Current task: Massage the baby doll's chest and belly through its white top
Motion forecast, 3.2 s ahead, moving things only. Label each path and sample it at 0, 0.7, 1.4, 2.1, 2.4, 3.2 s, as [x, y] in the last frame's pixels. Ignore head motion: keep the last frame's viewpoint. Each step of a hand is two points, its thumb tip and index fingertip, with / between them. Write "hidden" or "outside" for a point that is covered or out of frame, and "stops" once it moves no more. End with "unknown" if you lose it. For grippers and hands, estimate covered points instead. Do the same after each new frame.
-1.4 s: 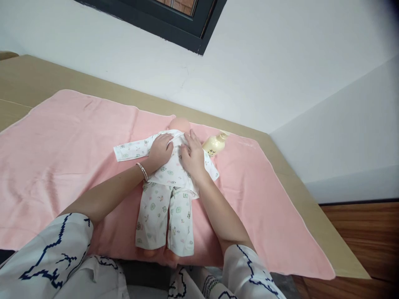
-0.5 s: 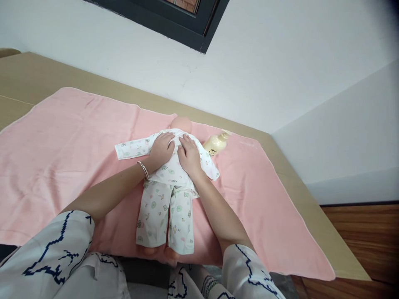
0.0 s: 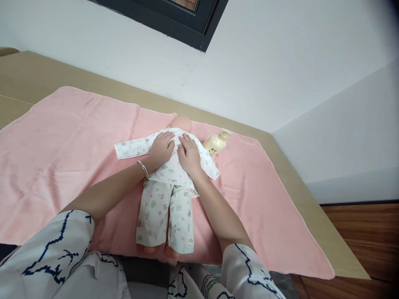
left hand: [172, 141]/[176, 136] [172, 140]/[177, 135] [189, 166]/[194, 153] [211, 111]/[219, 117] [189, 127]/[201, 129] [186, 125]/[207, 123]
right hand: [180, 146]/[177, 137] [182, 145]/[181, 135] [198, 137]/[198, 126] [221, 134]/[217, 128] [218, 131]/[220, 124] [172, 161]/[181, 124]

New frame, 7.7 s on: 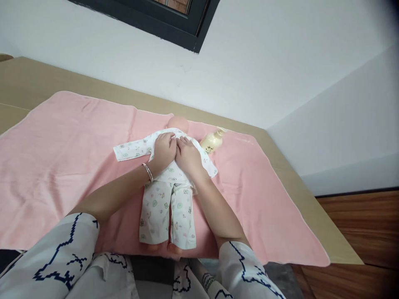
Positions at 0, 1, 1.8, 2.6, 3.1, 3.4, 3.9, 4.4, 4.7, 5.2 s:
left hand: [172, 139]/[176, 137] [173, 142]/[176, 137] [173, 144]/[174, 144] [172, 145]/[176, 136] [172, 145]/[175, 136] [172, 144]/[175, 136] [174, 145]/[174, 138] [177, 149]/[178, 149] [171, 142]/[172, 139] [174, 148]/[174, 149]

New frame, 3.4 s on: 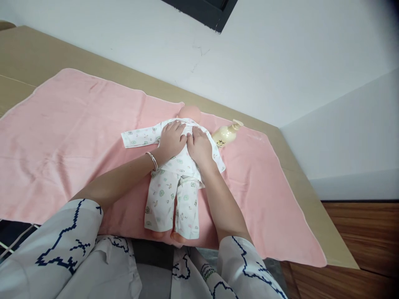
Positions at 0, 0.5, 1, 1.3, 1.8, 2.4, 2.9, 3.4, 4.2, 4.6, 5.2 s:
left hand: [181, 134]/[185, 125] [184, 135]/[185, 127] [187, 140]/[187, 140] [181, 132]/[182, 128] [185, 138]/[183, 139] [183, 132]/[181, 125] [183, 132]/[182, 125] [186, 137]/[185, 133] [184, 137]/[181, 138] [182, 130]/[179, 133] [184, 136]/[182, 127]
right hand: [190, 134]/[190, 128] [191, 134]/[188, 132] [192, 137]/[190, 125] [188, 139]/[183, 135] [191, 135]/[187, 129] [189, 135]/[188, 125] [189, 135]/[188, 125] [191, 134]/[190, 125] [191, 133]/[190, 128] [188, 138]/[184, 138] [189, 133]/[191, 125]

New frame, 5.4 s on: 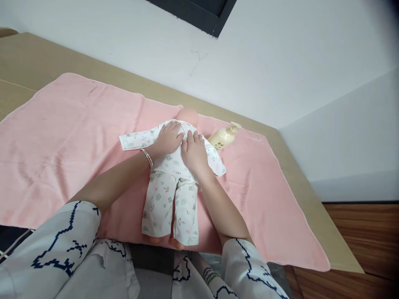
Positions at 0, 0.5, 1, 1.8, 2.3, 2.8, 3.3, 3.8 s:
left hand: [181, 134]/[181, 127] [185, 143]/[187, 133] [181, 134]/[183, 128] [180, 131]/[183, 127] [181, 131]/[183, 129] [179, 136]/[183, 131] [191, 142]/[194, 138] [216, 105]/[228, 113]
right hand: [184, 139]/[188, 131] [192, 135]/[189, 128] [192, 135]/[190, 127] [186, 139]/[185, 128] [186, 138]/[184, 129] [187, 138]/[185, 129] [229, 131]/[229, 114] [232, 133]/[229, 119]

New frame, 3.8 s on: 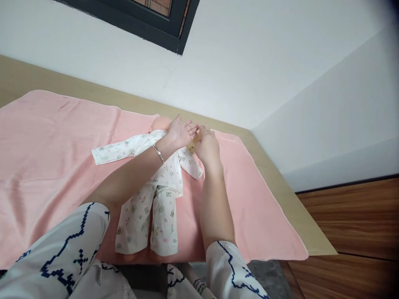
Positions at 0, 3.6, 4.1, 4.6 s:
left hand: [181, 114]/[196, 120] [212, 295]/[226, 203] [128, 137]/[179, 118] [150, 130]/[160, 134]
right hand: [200, 138]/[197, 126] [139, 255]/[196, 201] [117, 234]/[142, 178] [155, 157]/[149, 135]

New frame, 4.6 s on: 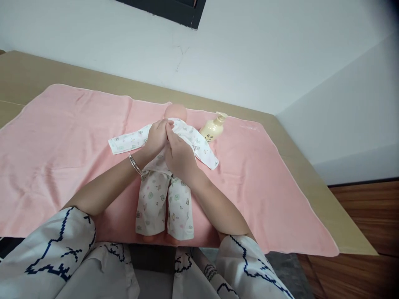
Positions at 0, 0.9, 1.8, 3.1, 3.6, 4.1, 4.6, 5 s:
left hand: [163, 117]/[173, 122] [163, 129]/[168, 126] [165, 131]/[166, 123] [171, 134]/[170, 127] [173, 137]/[176, 130] [172, 139]/[173, 127] [169, 133]/[172, 125] [169, 135]/[171, 125]
right hand: [170, 146]/[162, 123] [171, 134]/[171, 124] [172, 136]/[174, 128] [178, 134]/[178, 127] [178, 134]/[178, 124] [180, 131]/[177, 124] [176, 136]/[176, 128] [174, 139]/[176, 128]

